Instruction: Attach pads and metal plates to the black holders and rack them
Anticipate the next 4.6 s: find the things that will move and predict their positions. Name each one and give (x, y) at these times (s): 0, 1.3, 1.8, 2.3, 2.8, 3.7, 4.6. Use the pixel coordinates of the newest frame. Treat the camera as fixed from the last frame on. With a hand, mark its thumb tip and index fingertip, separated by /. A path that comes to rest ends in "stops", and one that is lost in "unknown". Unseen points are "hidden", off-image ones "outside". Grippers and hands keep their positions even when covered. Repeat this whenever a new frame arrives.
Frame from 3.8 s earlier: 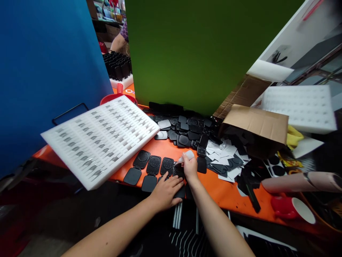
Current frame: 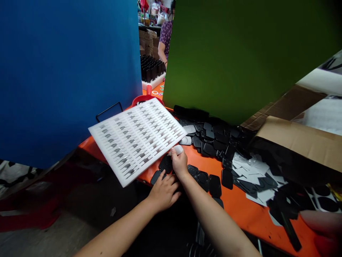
small white glue bottle: (177, 150) (258, 197) (254, 196) stops
thin metal ring: hidden hidden hidden (189, 174) (171, 162) stops
left hand: (182, 194)/(182, 184) (186, 189)/(189, 182) (165, 132)/(162, 135) (182, 170)/(179, 171) (166, 175)/(170, 172) (172, 128)/(171, 128) (178, 130)/(176, 127)
right hand: (174, 150)/(173, 151) (256, 192)/(255, 191) (265, 216)/(261, 212) (200, 183)/(196, 176) (176, 157)/(174, 158) (198, 181)/(193, 178) (206, 157)/(200, 155)

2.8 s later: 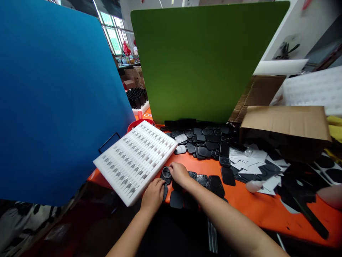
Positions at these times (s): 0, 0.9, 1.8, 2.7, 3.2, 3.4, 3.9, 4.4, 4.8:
thin metal ring: hidden hidden (186, 161) (178, 176) stops
thin metal ring: hidden hidden hidden hidden hidden hidden (179, 162) (199, 172) (191, 177)
left hand: (164, 186)/(168, 182) (161, 142)/(161, 142) (165, 142)/(164, 140) (161, 140)/(158, 138) (161, 141)/(158, 139) (162, 141)/(161, 141) (174, 158)/(175, 160) (161, 137)/(159, 138) (156, 143)/(154, 146)
right hand: (171, 167)/(170, 168) (191, 184)/(187, 182) (192, 159)/(189, 159) (180, 170)/(180, 174) (186, 171)/(184, 171) (187, 175)/(184, 176) (186, 161)/(182, 161) (206, 169)/(202, 170) (195, 172)/(194, 175)

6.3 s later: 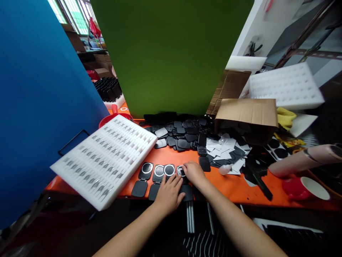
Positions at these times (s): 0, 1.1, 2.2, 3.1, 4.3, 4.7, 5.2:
thin metal ring: hidden hidden (195, 176) (196, 169) (200, 170) stops
left hand: (185, 194)/(185, 180) (161, 179)/(164, 169) (188, 179)/(191, 178) (187, 183)/(193, 174) (188, 182)/(192, 174) (188, 181)/(192, 171) (189, 186)/(192, 176)
right hand: (184, 165)/(185, 168) (171, 176)/(168, 167) (199, 176)/(195, 175) (197, 164)/(197, 167) (196, 181)/(194, 172) (197, 185)/(195, 174) (194, 200)/(195, 176)

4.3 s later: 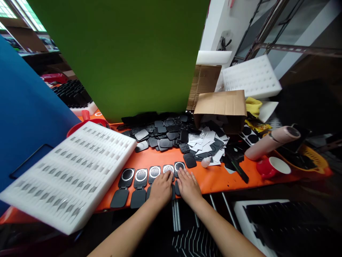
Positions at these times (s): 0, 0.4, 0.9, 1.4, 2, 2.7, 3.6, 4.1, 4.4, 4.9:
black hinged holder: (182, 177) (182, 177) (182, 177) (183, 178) (195, 183) (183, 178) stops
left hand: (170, 182)/(174, 173) (171, 181)/(174, 170) (172, 186)/(174, 175) (171, 185)/(174, 175) (171, 185)/(174, 175) (172, 185)/(174, 174) (173, 186)/(175, 175) (165, 201)/(170, 190) (156, 205)/(161, 194) unknown
right hand: (179, 180)/(177, 171) (180, 183)/(178, 172) (177, 199)/(177, 174) (181, 182)/(181, 170) (197, 173)/(187, 176) (178, 176)/(178, 168) (183, 179)/(183, 169) (195, 144)/(194, 142) (194, 147)/(194, 145) (197, 144)/(196, 145)

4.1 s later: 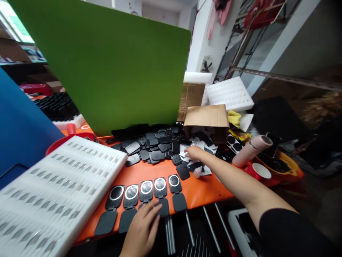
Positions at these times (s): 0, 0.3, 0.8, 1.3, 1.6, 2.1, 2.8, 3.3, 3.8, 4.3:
pad backing sheet: hidden hidden hidden hidden (193, 146) (171, 182) (171, 226) (189, 218) stops
black adhesive pad: hidden hidden hidden hidden (193, 141) (172, 173) (207, 189) (182, 182) (176, 183) (176, 183)
black adhesive pad: hidden hidden hidden hidden (193, 152) (172, 192) (169, 238) hidden hidden hidden
left hand: (158, 218)/(163, 206) (149, 225)/(154, 211) unknown
right hand: (186, 155)/(185, 153) (186, 158)/(186, 156) (188, 154)/(188, 155) (187, 155)/(187, 156) (201, 136)/(197, 137) (177, 175)/(173, 167) (213, 185)/(209, 191) (188, 183)/(187, 181) (179, 182)/(181, 181) (179, 181)/(181, 181)

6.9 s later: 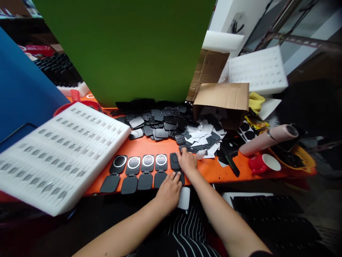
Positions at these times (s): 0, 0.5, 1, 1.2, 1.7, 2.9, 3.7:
pad backing sheet: (183, 198) (165, 176) (164, 181) (151, 175) (160, 202) (169, 191) (169, 192)
black adhesive pad: hidden (171, 182) (167, 184) (174, 176) (169, 177) (160, 163) (160, 163)
left hand: (179, 188)/(182, 186) (163, 182)/(163, 179) (166, 187)/(166, 191) (145, 180)/(147, 177) (152, 203)/(162, 192) (161, 188)/(166, 180) (161, 188)/(166, 181)
right hand: (177, 153)/(183, 152) (175, 192)/(170, 183) (170, 188)/(165, 187) (187, 175)/(182, 176) (169, 182)/(169, 182) (165, 164)/(166, 166) (165, 165)/(166, 166)

